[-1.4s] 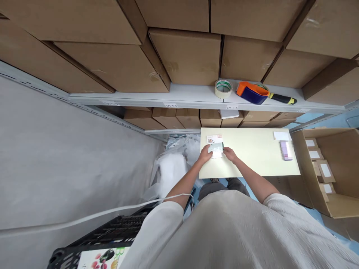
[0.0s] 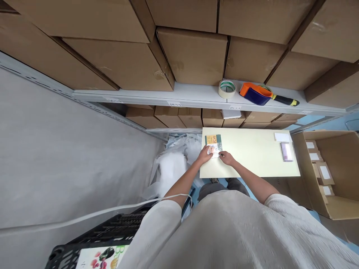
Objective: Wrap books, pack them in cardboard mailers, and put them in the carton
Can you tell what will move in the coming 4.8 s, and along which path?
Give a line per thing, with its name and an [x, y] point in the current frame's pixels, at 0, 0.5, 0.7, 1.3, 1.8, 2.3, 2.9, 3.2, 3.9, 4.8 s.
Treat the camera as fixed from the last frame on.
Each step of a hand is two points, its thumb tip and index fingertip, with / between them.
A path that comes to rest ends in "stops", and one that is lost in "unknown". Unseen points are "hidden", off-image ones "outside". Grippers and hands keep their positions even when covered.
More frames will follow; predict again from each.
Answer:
small green and white book with orange title panel: [214, 145] [213, 143] [212, 140] [210, 138] stops
black and yellow utility knife: [286, 100] [286, 100] [286, 100] [286, 100] [286, 100] [283, 101] [287, 105] [278, 140] [275, 150] [278, 154]
left hand: [212, 153]/[211, 146] [211, 161]/[212, 150] [210, 158]/[210, 146] [209, 155]/[210, 144] [210, 155]/[211, 145] [222, 155]/[225, 148] [241, 161]/[243, 156] [247, 164]/[249, 160] [246, 167]/[247, 163] [237, 160]/[239, 157]
right hand: [220, 156]/[218, 154] [219, 162]/[216, 154] [217, 161]/[215, 151] [216, 159]/[214, 149] [220, 155]/[218, 148] [284, 112]/[284, 107] [290, 113]/[290, 108] [279, 146]/[279, 144] [273, 154]/[273, 152] [259, 97]/[258, 94]

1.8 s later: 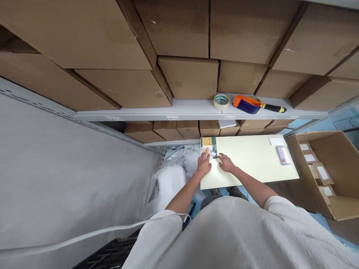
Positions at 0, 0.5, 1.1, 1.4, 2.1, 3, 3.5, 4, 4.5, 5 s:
black and yellow utility knife: [274, 108] [272, 108] [277, 111] [273, 144] [272, 154] [275, 157] stops
orange and blue tape dispenser: [247, 104] [247, 104] [247, 104] [247, 104] [247, 104] [244, 104] [260, 123] [263, 150] [262, 153] [265, 150]
left hand: [210, 164]/[210, 155] [222, 163]/[224, 156] [241, 167]/[242, 163] [247, 170]/[249, 166] [246, 173]/[247, 170] [237, 167]/[238, 164] [242, 167]/[244, 164] [245, 170]/[247, 167] [244, 172]/[246, 169] [239, 167]/[238, 163]
right hand: [220, 163]/[217, 157] [275, 118]/[274, 113] [280, 118]/[279, 114] [275, 149]/[275, 148] [271, 158]/[271, 155] [250, 107]/[249, 104] [267, 132]/[265, 129] [266, 156]/[265, 154] [264, 160]/[263, 158] [257, 153]/[255, 151]

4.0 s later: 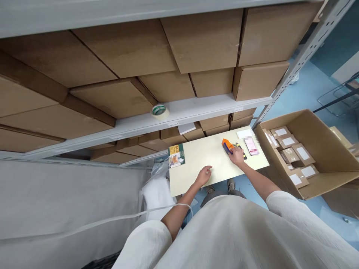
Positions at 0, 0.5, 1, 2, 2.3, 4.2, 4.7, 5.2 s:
long white foam wrap sheet: hidden hidden hidden hidden hidden [136, 198] [120, 198] [133, 188]
left hand: [211, 172]/[213, 168] [210, 173]/[212, 170] [202, 170]/[202, 166] [157, 213]/[156, 206] [153, 211]/[151, 205] [147, 197]/[136, 194] [141, 201]/[138, 190] [140, 198]/[144, 190]
right hand: [230, 153]/[230, 151] [232, 157]/[232, 155] [219, 152]/[218, 150] [158, 191]/[159, 190] [152, 191]/[152, 190] unknown

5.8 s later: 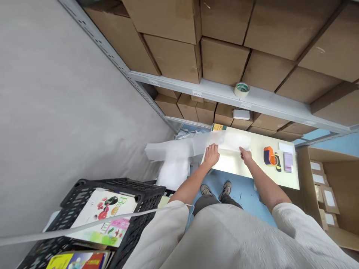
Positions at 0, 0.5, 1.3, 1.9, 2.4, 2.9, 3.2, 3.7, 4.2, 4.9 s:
small green and white book with orange title panel: [218, 129] [218, 129] [218, 129] [218, 129] [217, 134] [217, 134] [217, 131] [228, 143] [232, 157] [231, 157]
long white foam wrap sheet: [213, 143] [231, 151] [228, 155] [224, 157] [220, 154] [220, 154] [220, 154] [220, 154] [220, 154] [227, 155]
left hand: [216, 153]/[217, 147] [223, 161]/[225, 153] [219, 163]/[220, 159] [214, 162]/[216, 153] [214, 157]/[215, 144] [214, 159]/[216, 145] [213, 158]/[215, 144] [212, 157]/[214, 148] [224, 163]/[225, 154] [225, 167]/[228, 157]
right hand: [238, 147]/[242, 149] [253, 151]/[254, 157] [238, 166]/[237, 161] [234, 163]/[234, 158] [221, 141]/[222, 139] [220, 139]/[222, 139] [221, 136]/[223, 136] [232, 147]/[234, 148] [237, 163]/[237, 162] [247, 164]/[250, 164]

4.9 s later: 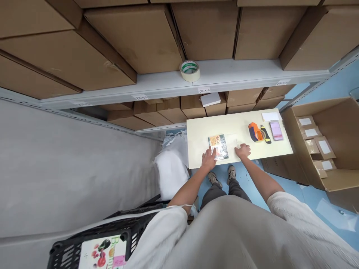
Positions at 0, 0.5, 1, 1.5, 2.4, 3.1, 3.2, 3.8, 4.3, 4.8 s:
small green and white book with orange title panel: [218, 147] [218, 147] [218, 147] [218, 147] [233, 140] [221, 143] [220, 144] [220, 144] [230, 140] [231, 139]
long white foam wrap sheet: [212, 148] [213, 148] [209, 149] [209, 147] [221, 143] [211, 145] [210, 145] [209, 146] [217, 143] [218, 141]
left hand: [215, 160]/[215, 148] [215, 161]/[215, 149] [211, 158]/[213, 147] [215, 162]/[220, 151] [233, 150]/[234, 144] [220, 147]/[220, 147] [216, 147]/[218, 147] [215, 152]/[213, 146] [227, 152]/[228, 145] [231, 149]/[232, 143]
right hand: [236, 148]/[240, 146] [230, 147]/[231, 146] [221, 150]/[220, 151] [227, 149]/[226, 146] [239, 141]/[240, 141] [222, 141]/[223, 143] [221, 143]/[222, 144] [227, 147]/[227, 146] [239, 145]/[238, 143] [265, 140]/[264, 137]

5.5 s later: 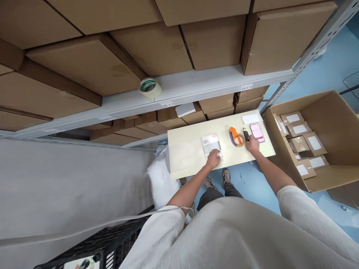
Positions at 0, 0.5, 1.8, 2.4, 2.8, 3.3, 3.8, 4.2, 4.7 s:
black and yellow utility knife: [246, 135] [228, 132] [193, 150] [194, 157] [195, 164] [198, 174] [200, 173] [206, 144] [215, 94]
left hand: [218, 158]/[220, 152] [210, 158]/[212, 152] [194, 156]/[194, 144] [193, 156]/[192, 146] [191, 162]/[194, 155] [192, 167]/[193, 157] [187, 169]/[192, 160] [188, 167]/[192, 162] [189, 164]/[191, 161]
right hand: [247, 142]/[247, 139] [228, 139]/[228, 131] [194, 154]/[197, 152] [196, 162]/[199, 160] [197, 169]/[200, 167] [200, 180]/[203, 177] [204, 177]/[206, 175] [205, 150]/[208, 146] [215, 102]/[213, 94]

